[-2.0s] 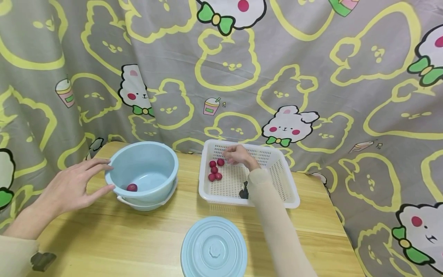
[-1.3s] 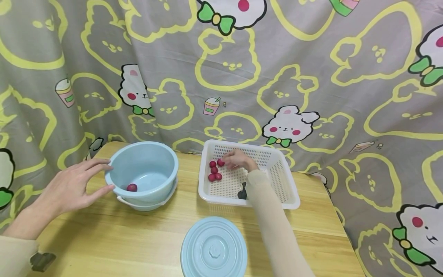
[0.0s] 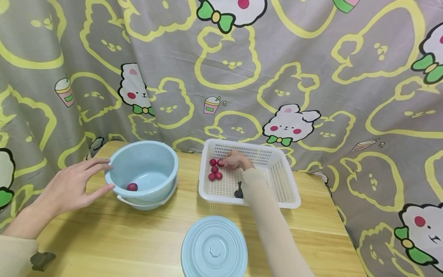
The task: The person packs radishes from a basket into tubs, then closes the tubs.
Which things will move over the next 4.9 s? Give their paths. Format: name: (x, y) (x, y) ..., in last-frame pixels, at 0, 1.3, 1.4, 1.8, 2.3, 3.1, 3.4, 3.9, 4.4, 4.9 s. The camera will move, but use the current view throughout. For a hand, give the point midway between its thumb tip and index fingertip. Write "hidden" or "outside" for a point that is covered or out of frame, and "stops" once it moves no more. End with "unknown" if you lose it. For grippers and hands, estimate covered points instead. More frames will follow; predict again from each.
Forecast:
small red radish: (221, 162) (223, 159) (223, 158) (223, 155) (220, 152) (191, 151) (175, 154) (153, 161) (145, 165) (143, 176)
right hand: (221, 165) (223, 162) (224, 160) (224, 158) (221, 154) (192, 152) (176, 155) (154, 163) (145, 168) (145, 168)

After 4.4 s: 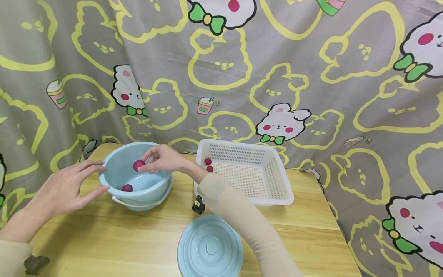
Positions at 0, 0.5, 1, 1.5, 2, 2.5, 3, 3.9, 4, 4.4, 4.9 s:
small red radish: (139, 165) (137, 176) hidden hidden hidden hidden hidden hidden hidden hidden hidden
right hand: (139, 168) (139, 168) (140, 167) (144, 160) (166, 148) (188, 144) (202, 141) (210, 148) (209, 148) (210, 152) (209, 157)

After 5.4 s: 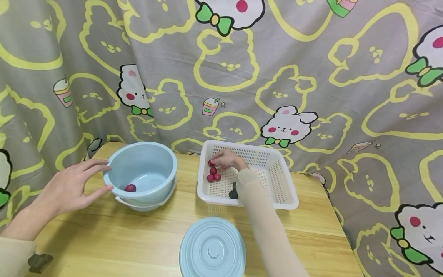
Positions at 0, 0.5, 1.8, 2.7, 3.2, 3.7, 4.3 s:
small red radish: (212, 163) (211, 164) (215, 155) (213, 153) (207, 154) (196, 154) (170, 157)
right hand: (211, 162) (210, 166) (215, 157) (213, 155) (207, 155) (195, 156) (169, 159)

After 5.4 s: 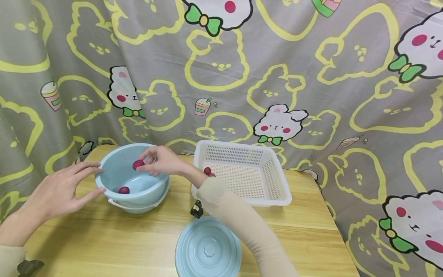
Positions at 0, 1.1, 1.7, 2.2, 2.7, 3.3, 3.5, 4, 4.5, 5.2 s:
right hand: (137, 167) (135, 172) (144, 166) (165, 157) (187, 155) (204, 154) (207, 154) (209, 153) (210, 157) (208, 166)

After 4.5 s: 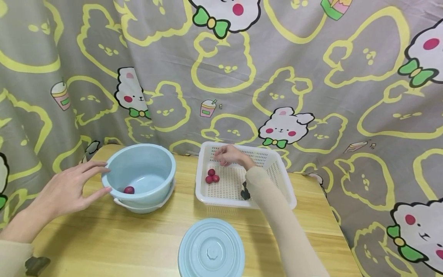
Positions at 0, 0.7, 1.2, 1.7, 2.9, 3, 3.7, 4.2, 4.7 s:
small red radish: (211, 172) (211, 172) (212, 173) (212, 171) (210, 155) (208, 153) (196, 152) (179, 156) (157, 161)
right hand: (215, 158) (212, 168) (210, 172) (211, 172) (210, 154) (208, 153) (197, 152) (179, 155) (156, 161)

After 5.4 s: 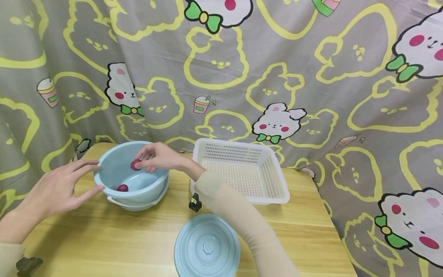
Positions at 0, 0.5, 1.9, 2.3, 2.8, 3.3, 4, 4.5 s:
small red radish: (136, 165) (136, 166) (152, 178) stops
right hand: (135, 164) (134, 167) (136, 163) (146, 157) (172, 151) (193, 152) (205, 158) (210, 159)

